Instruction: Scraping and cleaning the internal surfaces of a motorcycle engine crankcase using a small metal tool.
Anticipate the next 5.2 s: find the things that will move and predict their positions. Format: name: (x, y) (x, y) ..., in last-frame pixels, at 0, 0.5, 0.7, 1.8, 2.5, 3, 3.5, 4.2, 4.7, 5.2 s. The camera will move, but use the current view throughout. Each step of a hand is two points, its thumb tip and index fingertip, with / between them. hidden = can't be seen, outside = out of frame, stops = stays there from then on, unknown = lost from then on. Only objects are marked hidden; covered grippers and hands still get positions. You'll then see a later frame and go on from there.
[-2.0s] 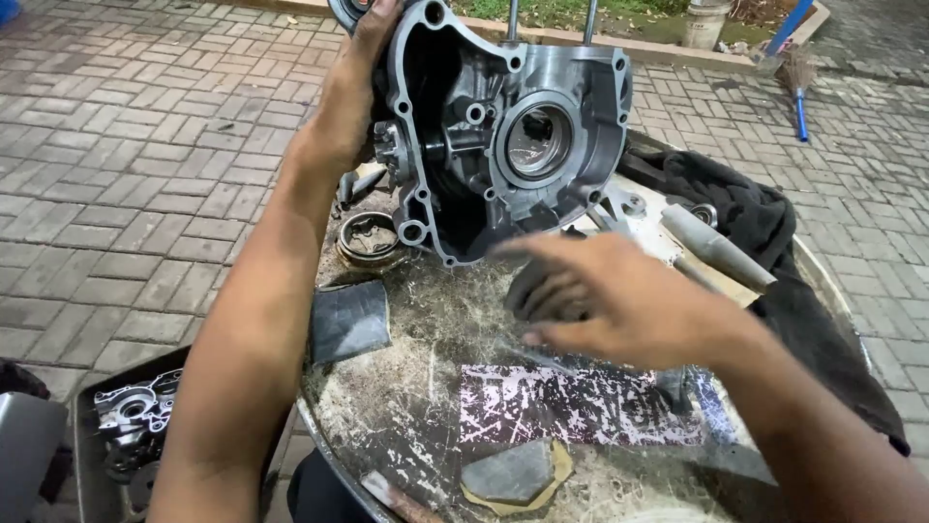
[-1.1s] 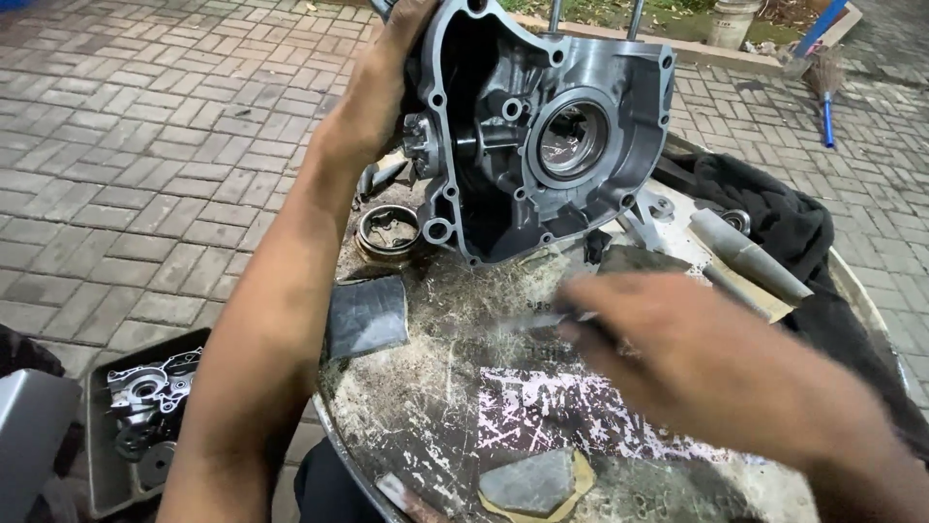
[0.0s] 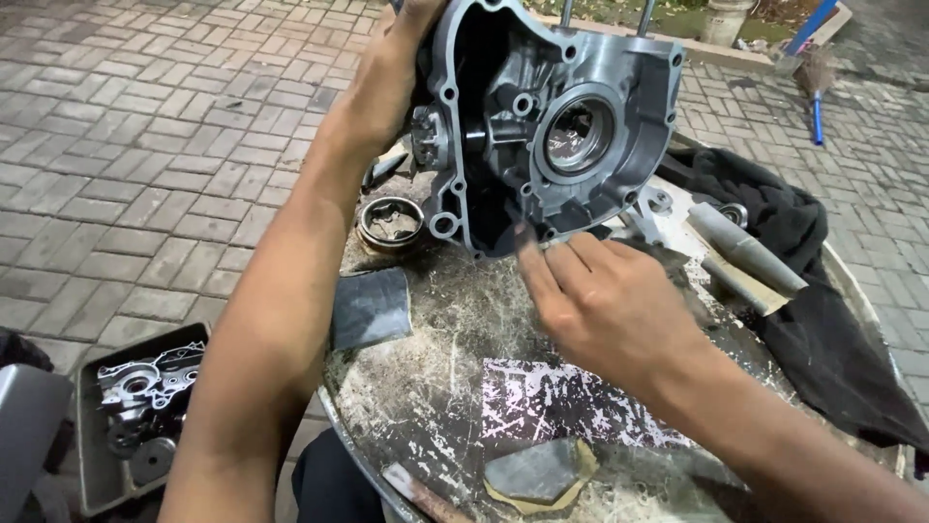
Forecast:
gray metal engine crankcase: (540, 125) (539, 128) (539, 133) (542, 147) (536, 138) (540, 137) (537, 137) (537, 124) (540, 125) (534, 121)
thin metal scraping tool: (523, 228) (519, 218) (528, 246) (501, 249) hidden hidden hidden hidden hidden hidden
left hand: outside outside outside outside outside/(499, 3) outside outside outside outside/(499, 3) outside
right hand: (569, 281)/(531, 241) (553, 245)/(526, 223) (568, 302)/(543, 258) (525, 300)/(504, 263) (494, 266)/(484, 259) (481, 284)/(475, 275) (484, 298)/(473, 265) (480, 248)/(473, 262) (474, 270)/(464, 266) (486, 264)/(470, 266)

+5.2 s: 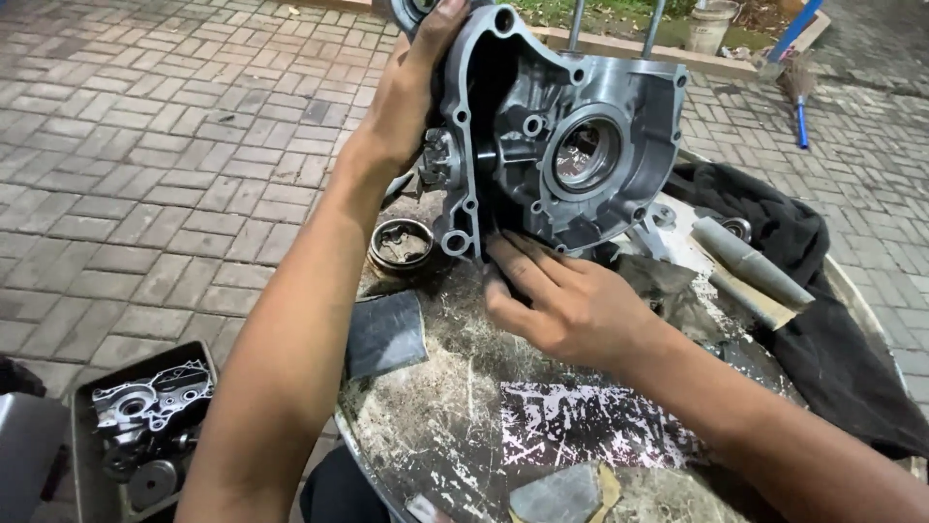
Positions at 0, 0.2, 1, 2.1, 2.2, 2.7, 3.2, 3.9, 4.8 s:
gray metal engine crankcase: (549, 144) (553, 140) (545, 137) (543, 132) (549, 134) (546, 127) (559, 143) (558, 146) (566, 164)
thin metal scraping tool: hidden hidden hidden (535, 243) (541, 249) (735, 204) (826, 136) (611, 266) hidden
left hand: (440, 8)/outside (437, 4)/outside outside outside/(488, 17) (440, 3)/outside outside/(491, 17) (471, 2)/outside outside (492, 13)/(497, 8)
right hand: (502, 284)/(487, 289) (507, 278)/(491, 278) (505, 276)/(495, 275) (545, 264)/(517, 263) (563, 246)/(535, 257) (721, 193)/(735, 200) (838, 120)/(824, 139) (608, 293)/(580, 260) (548, 282)/(545, 274)

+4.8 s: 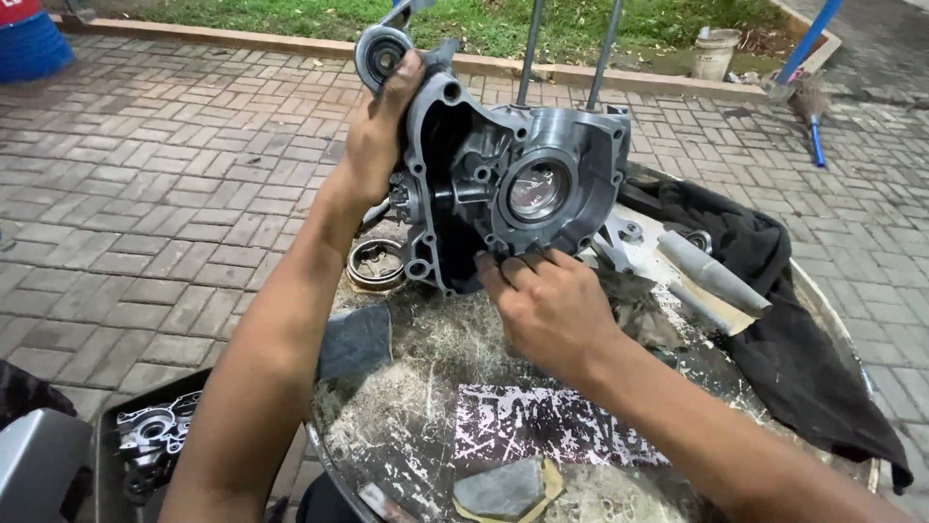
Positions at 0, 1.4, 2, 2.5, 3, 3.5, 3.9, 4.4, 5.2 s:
gray metal engine crankcase: (504, 186) (497, 176) (500, 178) (496, 172) (495, 174) (499, 182) (494, 169) (486, 157) (495, 166)
thin metal scraping tool: hidden hidden hidden (512, 251) (551, 249) (594, 245) (585, 243) (601, 267) (518, 235)
left hand: (413, 65)/(441, 58) (398, 54)/(427, 41) (402, 57)/(428, 49) (399, 51)/(420, 31) (397, 52)/(414, 46) (402, 57)/(428, 46) (390, 47)/(407, 38) (376, 44)/(391, 37) (394, 55)/(429, 46)
right hand: (498, 293)/(501, 288) (488, 270)/(515, 328) (488, 267)/(516, 314) (551, 249)/(524, 254) (496, 266)/(519, 310) (616, 255)/(598, 253) (599, 246)/(593, 235) (618, 285)/(611, 266) (533, 279)/(526, 242)

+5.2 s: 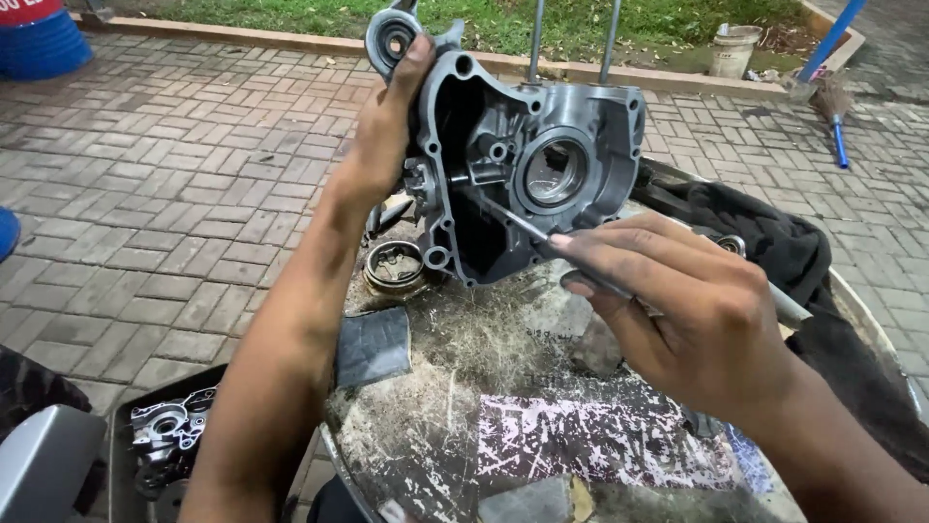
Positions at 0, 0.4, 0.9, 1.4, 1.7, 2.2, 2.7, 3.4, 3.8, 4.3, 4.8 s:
gray metal engine crankcase: (521, 166) (521, 176) (526, 184) (526, 184) (525, 187) (526, 185) (524, 187) (525, 182) (524, 176) stops
thin metal scraping tool: (552, 241) (538, 317) (540, 310) (521, 262) (515, 256) (514, 257) (513, 256) (622, 238) (604, 254) (563, 254) (593, 265)
right hand: (566, 288)/(561, 249) (537, 334)/(525, 313) (536, 326)/(531, 301) (559, 290)/(525, 279) (569, 287)/(519, 272) (560, 289)/(515, 275) (563, 287)/(522, 279) (616, 244)/(612, 224) (572, 265)/(574, 257) (556, 276)/(544, 252) (580, 263)/(554, 250)

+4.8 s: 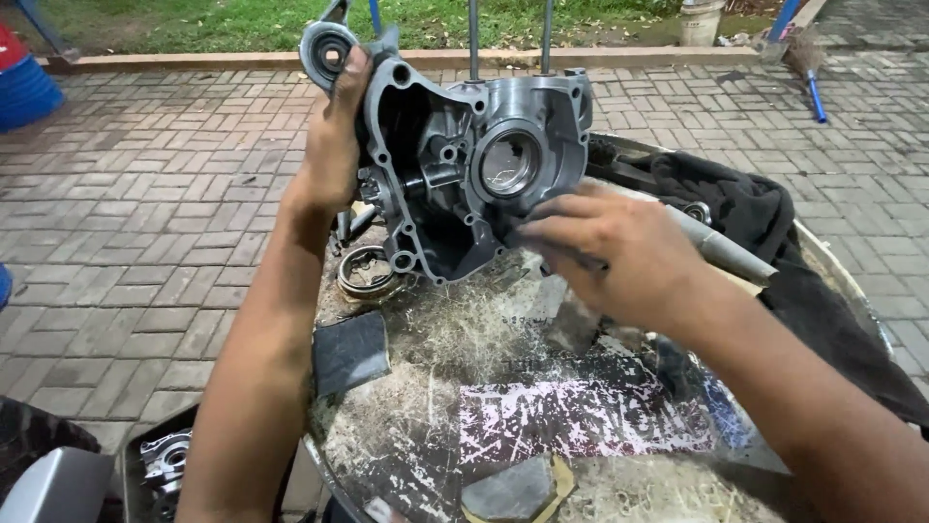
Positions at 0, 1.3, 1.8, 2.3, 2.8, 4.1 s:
gray metal engine crankcase: (473, 164) (478, 168) (481, 184) (484, 187) (486, 188) (484, 208)
thin metal scraping tool: (552, 247) (612, 183) (612, 183) (592, 200) (629, 185) (785, 92)
left hand: (356, 57)/(390, 42) (365, 55)/(400, 43) (374, 66)/(433, 74) (378, 66)/(433, 68) (383, 71)/(432, 69) (400, 134)/(416, 86)
right hand: (539, 246)/(513, 237) (581, 186)/(572, 168) (579, 184)/(570, 146) (563, 208)/(549, 172) (602, 184)/(594, 156) (768, 80)/(754, 87)

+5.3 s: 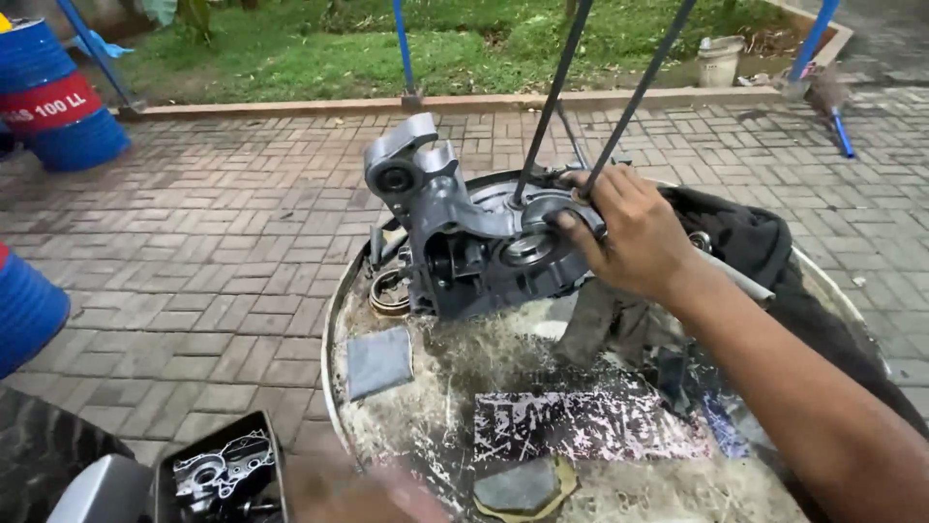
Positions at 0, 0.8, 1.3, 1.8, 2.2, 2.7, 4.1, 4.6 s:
gray metal engine crankcase: (496, 240) (530, 212) (560, 226) (562, 229) (554, 221) (539, 213) stops
thin metal scraping tool: (576, 150) (615, 141) (640, 135) (640, 130) (779, 91) (666, 211) (636, 232) (597, 271)
left hand: (322, 271)/(253, 205) outside unknown
right hand: (558, 221)/(569, 176) (639, 165)/(631, 167) (631, 160)/(620, 168) (626, 155)/(620, 160) (701, 123)/(737, 88) (622, 189)/(615, 178) (597, 230)/(579, 218) (575, 263)/(556, 259)

